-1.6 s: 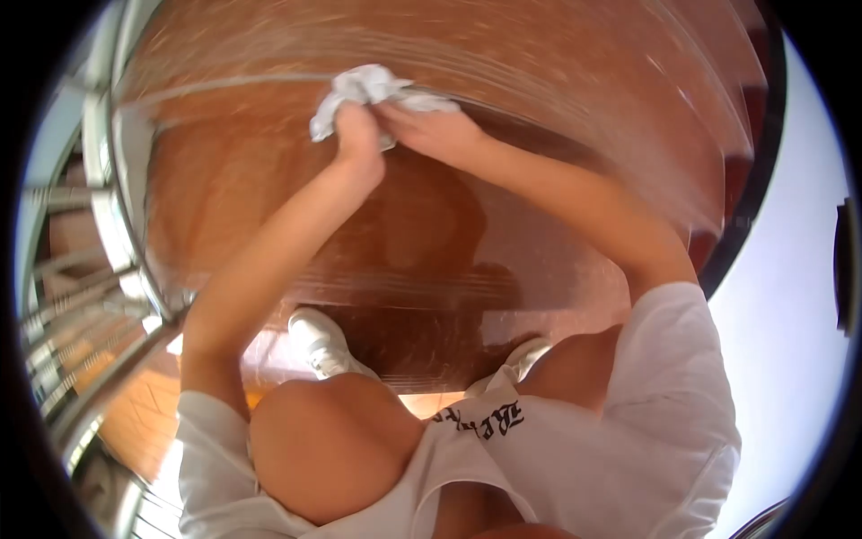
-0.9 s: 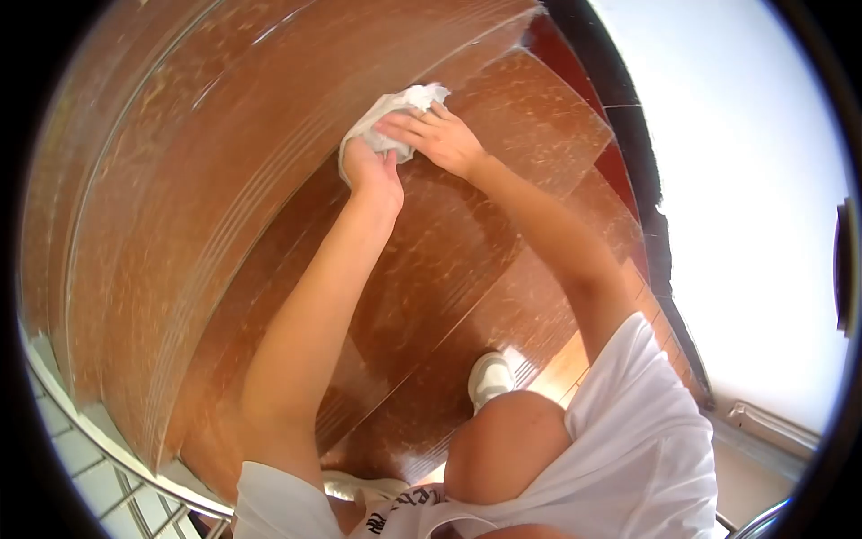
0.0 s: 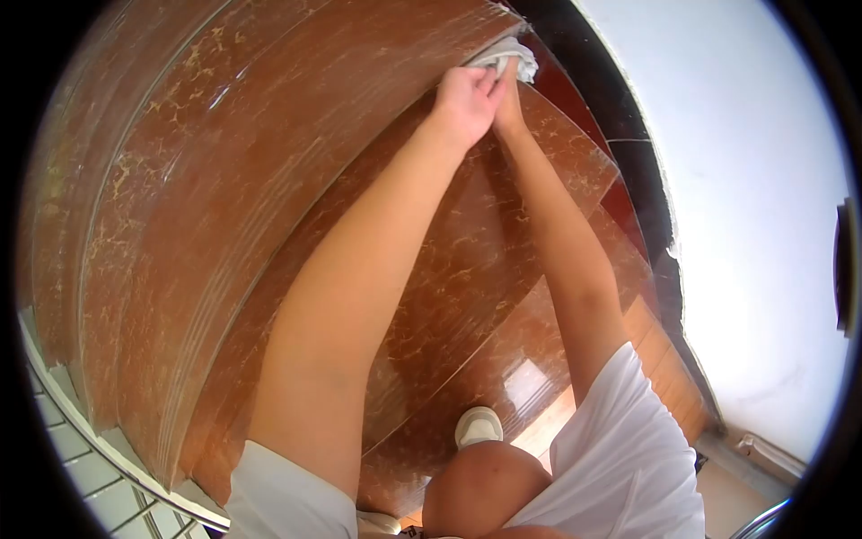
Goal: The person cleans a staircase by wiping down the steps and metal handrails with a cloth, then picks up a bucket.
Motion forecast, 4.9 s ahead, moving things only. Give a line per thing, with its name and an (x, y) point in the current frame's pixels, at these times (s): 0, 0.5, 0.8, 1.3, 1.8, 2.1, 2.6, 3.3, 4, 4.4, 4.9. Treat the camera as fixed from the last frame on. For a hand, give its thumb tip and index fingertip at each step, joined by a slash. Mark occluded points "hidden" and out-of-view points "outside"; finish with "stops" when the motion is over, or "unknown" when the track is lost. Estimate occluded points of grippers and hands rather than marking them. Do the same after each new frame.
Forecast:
white cleaning cloth: (504, 58) (319, 244) (239, 413) outside hidden hidden hidden hidden hidden hidden hidden
left hand: (486, 78)/(480, 69) (320, 276)/(319, 243) (236, 447)/(210, 425) outside unknown
right hand: (493, 62)/(497, 48) (356, 265)/(329, 227) (283, 395)/(255, 394) (182, 527)/(152, 521) unknown

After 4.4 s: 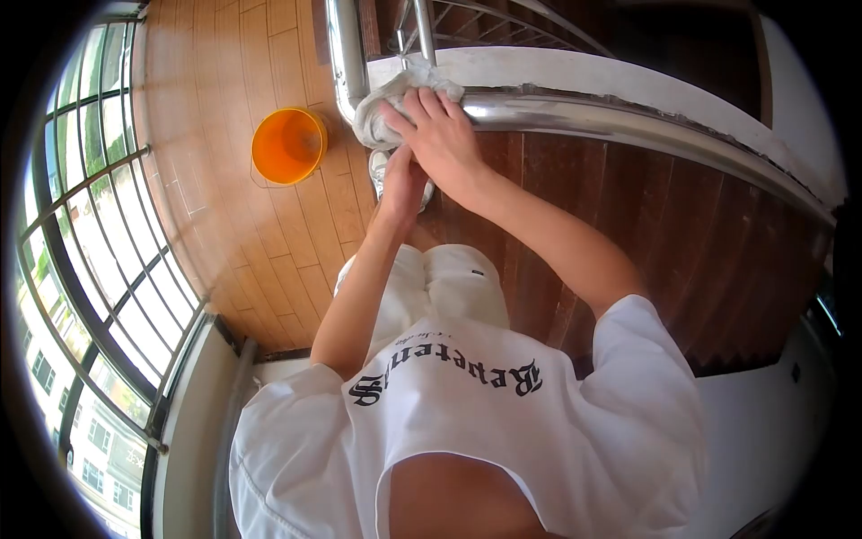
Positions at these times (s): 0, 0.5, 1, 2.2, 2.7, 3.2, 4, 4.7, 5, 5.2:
white cleaning cloth: (397, 105) (506, 111) (415, 112) (346, 81) (347, 69) (360, 74) (436, 27) (440, 56) (421, 58) (417, 64)
left hand: (410, 144)/(425, 135) (456, 147)/(462, 137) (386, 139)/(406, 143) (327, 89)/(325, 85) (323, 65)/(329, 56) (314, 61)/(328, 59) (415, 11)/(427, 0) (420, 40)/(442, 47) (395, 46)/(414, 55) (397, 54)/(415, 54)
right hand: (414, 134)/(389, 103) (523, 138)/(528, 100) (417, 129)/(428, 95) (340, 89)/(365, 67) (339, 75)/(366, 62) (341, 76)/(363, 64) (431, 34)/(443, 37) (432, 51)/(442, 57) (410, 67)/(419, 67) (407, 72)/(413, 72)

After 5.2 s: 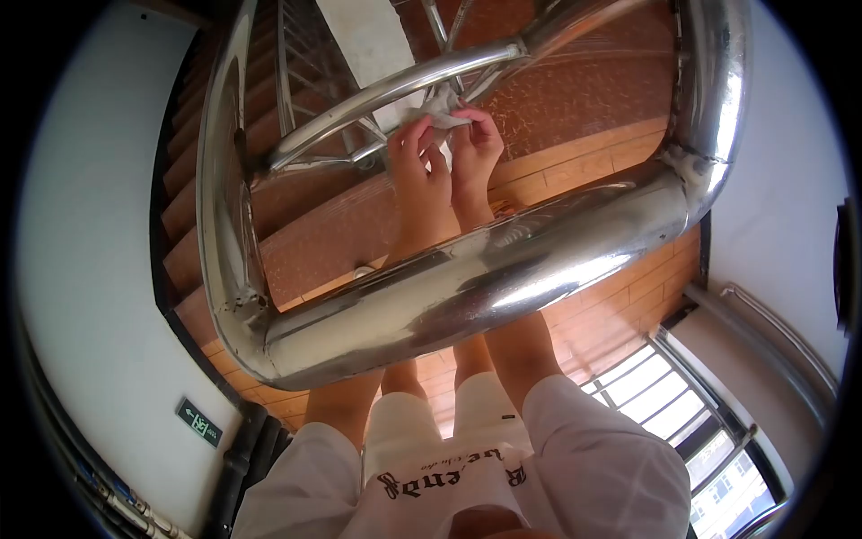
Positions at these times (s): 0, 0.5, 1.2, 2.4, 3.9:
white cleaning cloth: (440, 108) (436, 84) (427, 109) hidden (346, 165)
left hand: (431, 147)/(423, 115) (420, 119)/(392, 108) (426, 202)/(426, 196) (388, 152)/(372, 127) (334, 191)/(312, 174)
right hand: (456, 121)/(456, 111) (434, 91)/(437, 71) (417, 110)/(424, 102) (369, 144)/(377, 131) (351, 171)/(344, 159)

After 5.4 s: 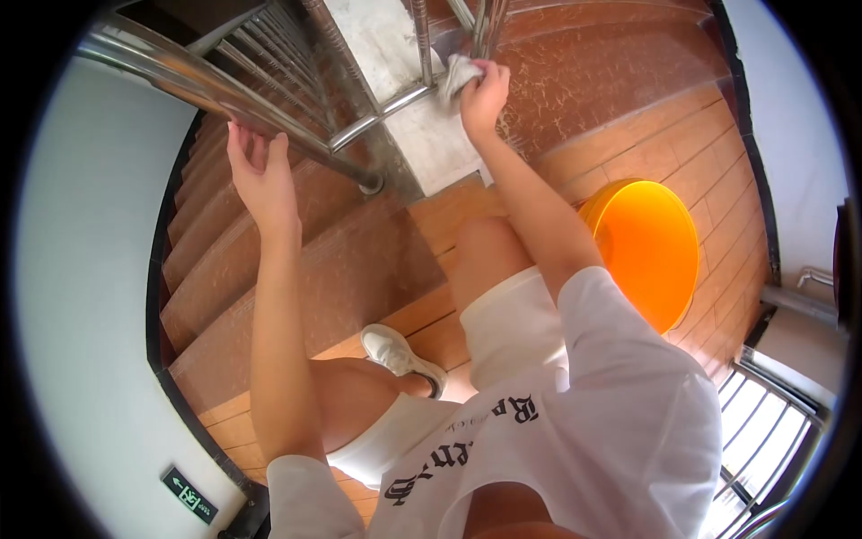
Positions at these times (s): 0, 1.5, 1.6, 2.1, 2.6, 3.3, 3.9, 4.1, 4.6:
white cleaning cloth: (458, 80) (658, 147) (707, 188) hidden hidden hidden hidden hidden hidden
left hand: (279, 133)/(238, 121) (587, 111)/(561, 89) (718, 53)/(689, 11) unknown
right hand: (475, 77)/(471, 63) (679, 144)/(665, 113) (724, 186)/(711, 150) unknown

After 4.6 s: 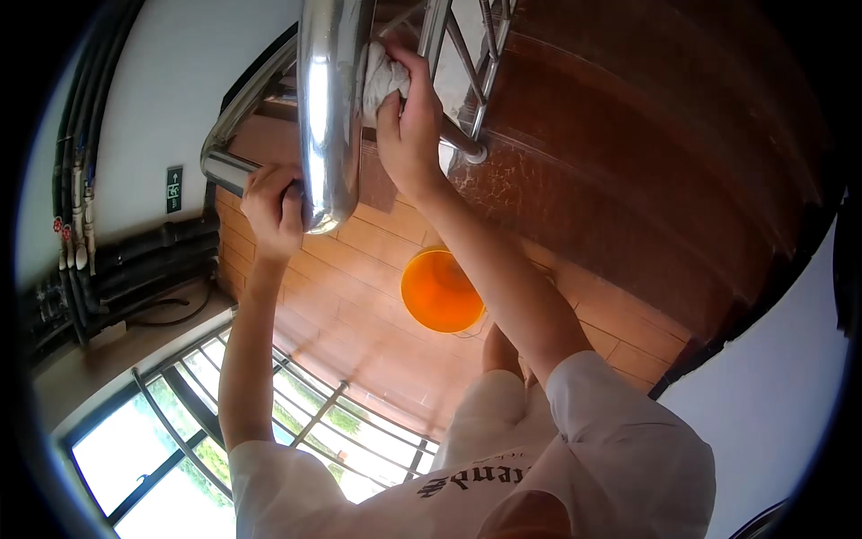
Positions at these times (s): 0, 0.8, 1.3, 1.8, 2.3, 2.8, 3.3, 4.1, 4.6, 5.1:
white cleaning cloth: (384, 78) (474, 148) (440, 117) (440, 105) (409, 85) (437, 65) (413, 99) (450, 95) (476, 153) (453, 134)
left hand: (294, 188)/(300, 176) (257, 189)/(243, 171) (435, 137)/(407, 126) (427, 146)/(380, 141) (362, 158)/(349, 140) (372, 106)/(337, 88) (335, 150)/(340, 119) (377, 80)/(365, 70) (473, 143)/(449, 132) (459, 128)/(455, 128)
right hand: (387, 93)/(382, 51) (476, 146)/(478, 140) (444, 115)/(439, 122) (444, 114)/(439, 105) (393, 108)/(410, 89) (441, 63)/(442, 54) (398, 132)/(408, 113) (450, 105)/(452, 91) (478, 147)/(479, 146) (458, 133)/(457, 138)

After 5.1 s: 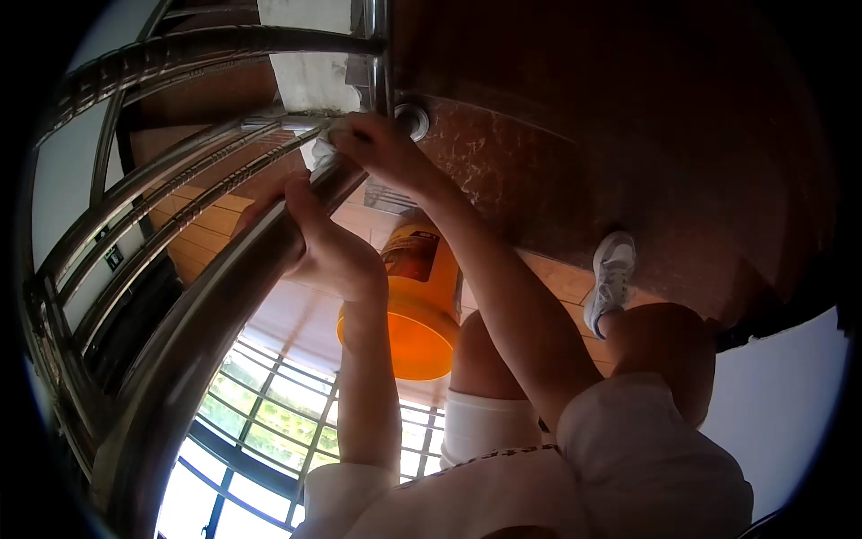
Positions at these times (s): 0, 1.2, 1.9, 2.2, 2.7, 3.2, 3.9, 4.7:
white cleaning cloth: (325, 148) hidden hidden hidden (251, 264) (359, 178) hidden hidden
left hand: (293, 188)/(286, 187) (274, 193)/(268, 201) (303, 271)/(223, 261) outside/(276, 519) unknown

